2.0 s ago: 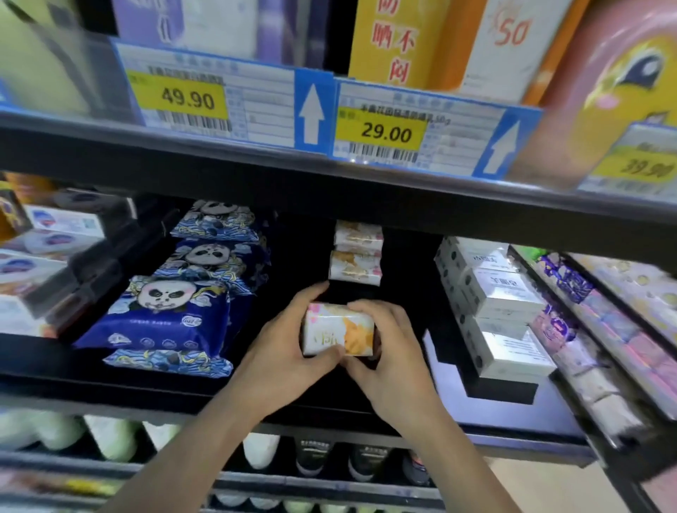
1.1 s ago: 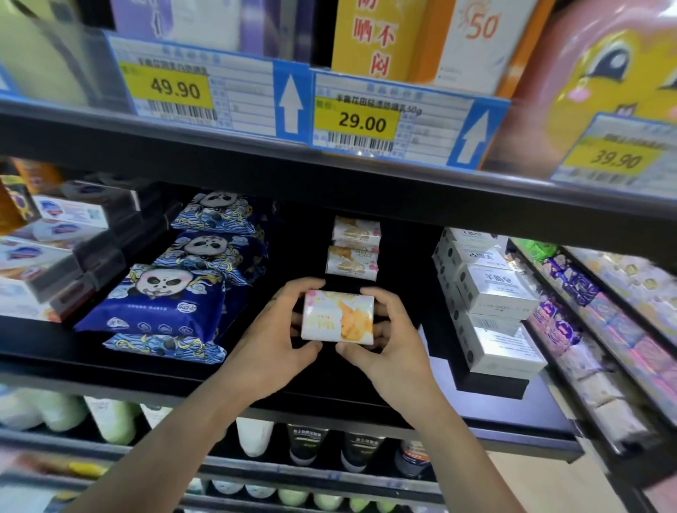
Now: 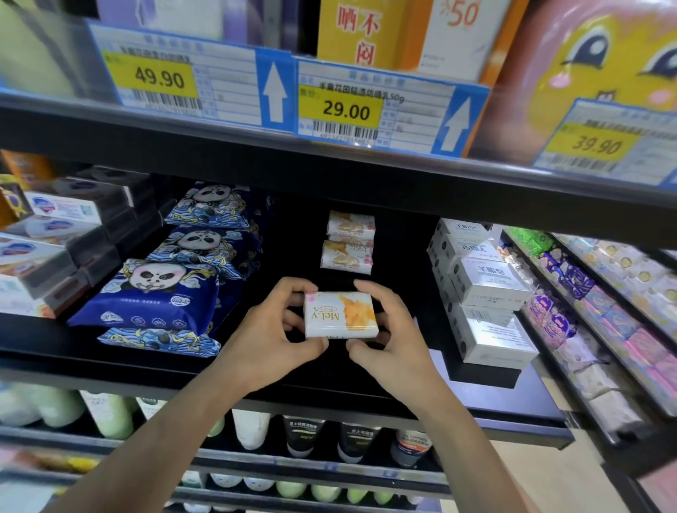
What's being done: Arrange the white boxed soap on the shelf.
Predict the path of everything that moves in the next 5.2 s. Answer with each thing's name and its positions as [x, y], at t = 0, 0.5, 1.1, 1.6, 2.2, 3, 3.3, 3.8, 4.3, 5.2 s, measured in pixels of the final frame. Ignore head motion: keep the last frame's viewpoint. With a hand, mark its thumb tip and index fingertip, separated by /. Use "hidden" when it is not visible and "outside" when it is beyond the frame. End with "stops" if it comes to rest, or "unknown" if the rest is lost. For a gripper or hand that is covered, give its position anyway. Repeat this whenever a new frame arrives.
left hand: [324, 345]/[319, 292] [326, 334]/[318, 292] [323, 328]/[317, 266] [321, 319]/[323, 288] [321, 311]/[320, 300] [317, 303]/[314, 280] [327, 323]/[320, 275] [323, 333]/[317, 265] [318, 326]/[322, 276] [315, 321]/[326, 285]
right hand: [351, 346]/[354, 287] [354, 336]/[351, 292] [350, 325]/[353, 291] [350, 322]/[349, 299] [343, 340]/[367, 272] [339, 341]/[355, 287] [342, 336]/[361, 284] [345, 329]/[363, 284] [351, 324]/[356, 287] [352, 337]/[357, 287]

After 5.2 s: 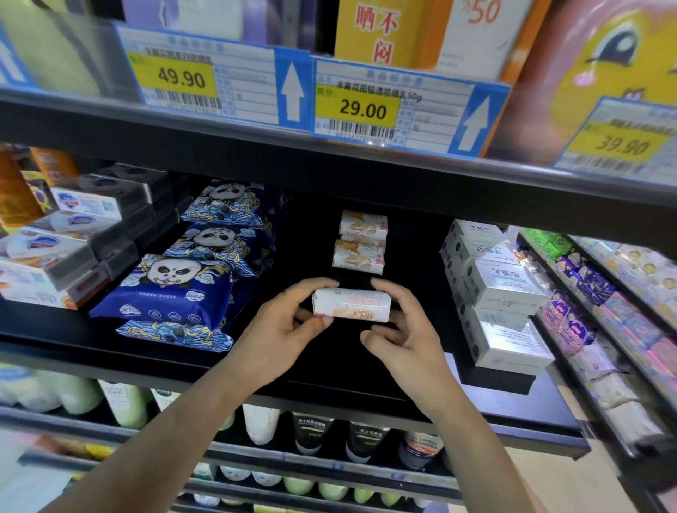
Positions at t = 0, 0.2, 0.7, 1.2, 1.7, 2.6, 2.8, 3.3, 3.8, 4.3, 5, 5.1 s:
white and orange boxed soap: [351, 305] [356, 310] [357, 306] [350, 304] [344, 295] [299, 271] stops
white and orange boxed soap: [359, 257] [359, 257] [359, 257] [359, 257] [359, 257] [354, 255] [356, 257] [369, 281] [353, 320] stops
left hand: [326, 320]/[338, 284] [333, 323]/[342, 291] [336, 311]/[337, 296] [330, 305]/[329, 304] [323, 295]/[320, 284] [313, 330]/[311, 316] [313, 329]/[312, 315] [311, 328]/[310, 311] [339, 347]/[335, 274] [333, 345]/[333, 285] stops
right hand: [363, 337]/[369, 286] [366, 331]/[370, 299] [367, 320]/[371, 302] [357, 326]/[384, 275] [346, 324]/[355, 271] [356, 272]/[363, 241] [354, 277]/[369, 245] [365, 303]/[384, 280] [364, 353]/[364, 297] [362, 349]/[375, 292] [365, 357]/[368, 293] [368, 353]/[369, 297]

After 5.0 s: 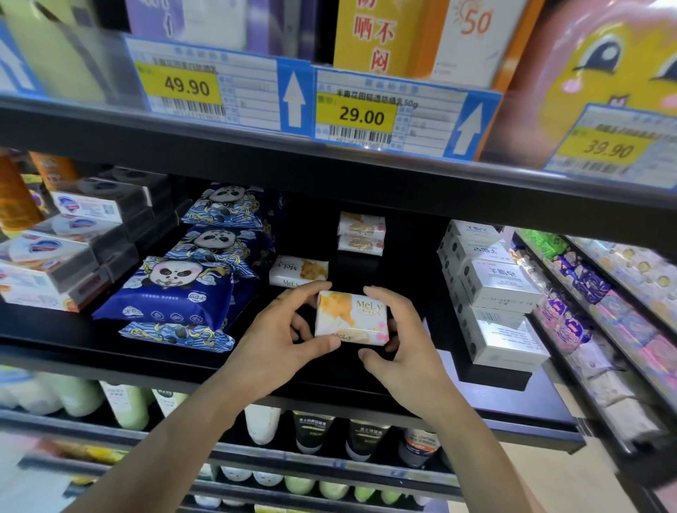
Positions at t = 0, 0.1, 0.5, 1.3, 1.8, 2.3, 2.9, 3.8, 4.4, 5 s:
left hand: [336, 339]/[331, 280] [337, 340]/[333, 282] [340, 339]/[333, 280] [326, 329]/[335, 290] [331, 327]/[337, 297] [332, 323]/[337, 302] [344, 342]/[331, 268] [342, 342]/[333, 289] [341, 332]/[330, 287] [341, 334]/[328, 275]
right hand: [364, 355]/[367, 292] [367, 352]/[368, 297] [366, 348]/[369, 298] [357, 340]/[363, 297] [365, 340]/[371, 297] [364, 336]/[379, 290] [371, 326]/[382, 284] [399, 324]/[393, 277] [366, 335]/[373, 282] [365, 329]/[367, 292]

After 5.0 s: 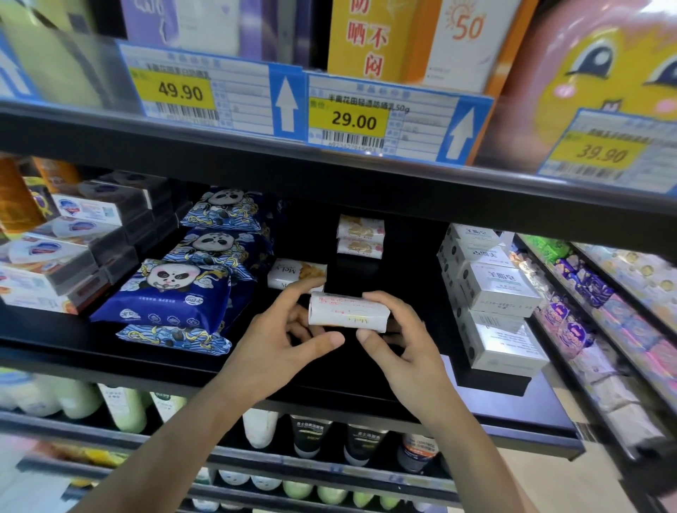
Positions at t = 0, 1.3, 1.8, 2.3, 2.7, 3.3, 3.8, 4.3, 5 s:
white and orange boxed soap: [349, 312] [340, 319] [336, 320] [349, 295] [295, 298] [289, 297] stops
white and orange boxed soap: [361, 227] [361, 227] [361, 227] [361, 227] [361, 227] [361, 227] [356, 231] [358, 241] [348, 343]
left hand: [338, 338]/[325, 278] [327, 319]/[324, 311] [321, 308]/[322, 319] [330, 336]/[311, 361] [315, 338]/[289, 360] [332, 347]/[328, 346] [338, 355]/[338, 335] [328, 356]/[329, 343] [335, 364]/[332, 297]
right hand: [362, 333]/[365, 296] [352, 338]/[375, 287] [342, 359]/[353, 299] [355, 322]/[368, 278] [310, 317]/[316, 287] [365, 263]/[375, 231] [358, 247]/[373, 228] [364, 266]/[377, 234] [372, 375]/[358, 317]

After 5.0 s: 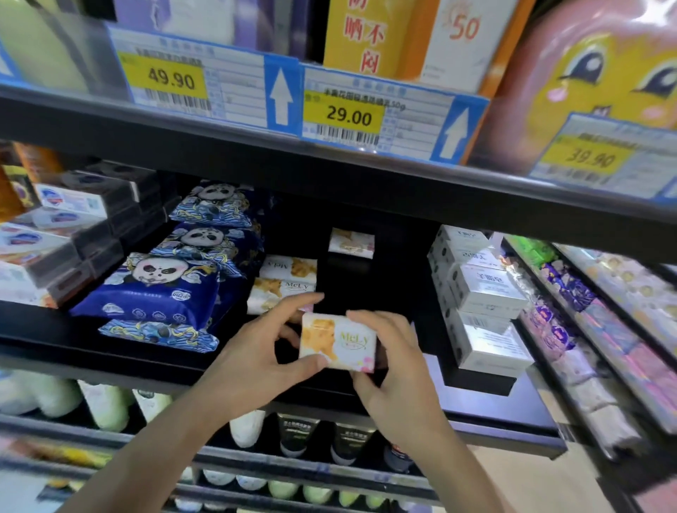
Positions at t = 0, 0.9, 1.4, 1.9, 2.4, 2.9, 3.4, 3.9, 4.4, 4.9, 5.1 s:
left hand: [324, 363]/[322, 295] [318, 368]/[322, 302] [316, 364]/[321, 309] [320, 357]/[323, 311] [321, 349]/[322, 310] [319, 356]/[318, 332] [321, 349]/[320, 332] [323, 348]/[324, 329] [328, 344]/[317, 308] [320, 366]/[321, 305] [325, 367]/[326, 314]
right hand: [360, 374]/[348, 315] [347, 372]/[361, 313] [346, 372]/[363, 308] [353, 368]/[354, 318] [352, 357]/[351, 321] [351, 356]/[351, 322] [342, 372]/[368, 304] [340, 382]/[349, 320] [342, 379]/[350, 320] [346, 366]/[353, 324] [357, 357]/[354, 326]

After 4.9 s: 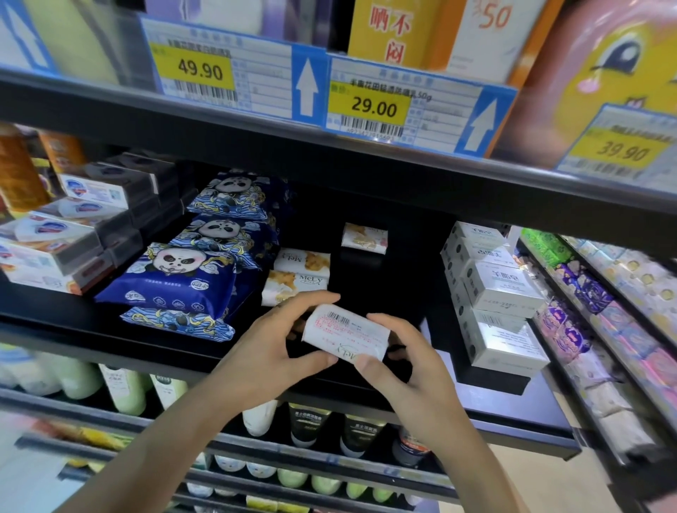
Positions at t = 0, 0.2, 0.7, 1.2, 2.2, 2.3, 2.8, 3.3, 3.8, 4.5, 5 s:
white and orange boxed soap: [346, 334] [351, 336] [349, 332] [345, 332] [337, 326] [343, 309] [313, 247] [305, 254] stops
white and orange boxed soap: [365, 238] [365, 238] [365, 238] [365, 238] [365, 238] [365, 238] [365, 238] [365, 238] [359, 235] [373, 273] [352, 330]
left hand: [333, 359]/[336, 298] [338, 360]/[340, 307] [339, 347]/[333, 323] [337, 335]/[335, 325] [322, 300]/[318, 339] [303, 296]/[313, 341] [309, 329]/[297, 352] [316, 330]/[298, 352] [319, 327]/[300, 346] [326, 326]/[316, 338] [335, 360]/[339, 289]
right hand: [359, 359]/[367, 318] [370, 350]/[367, 320] [381, 334]/[358, 323] [359, 349]/[361, 321] [344, 357]/[353, 304] [352, 342]/[362, 292] [319, 262]/[323, 228] [325, 251]/[333, 230] [362, 251]/[377, 223] [369, 294]/[390, 266] [356, 367]/[384, 297]

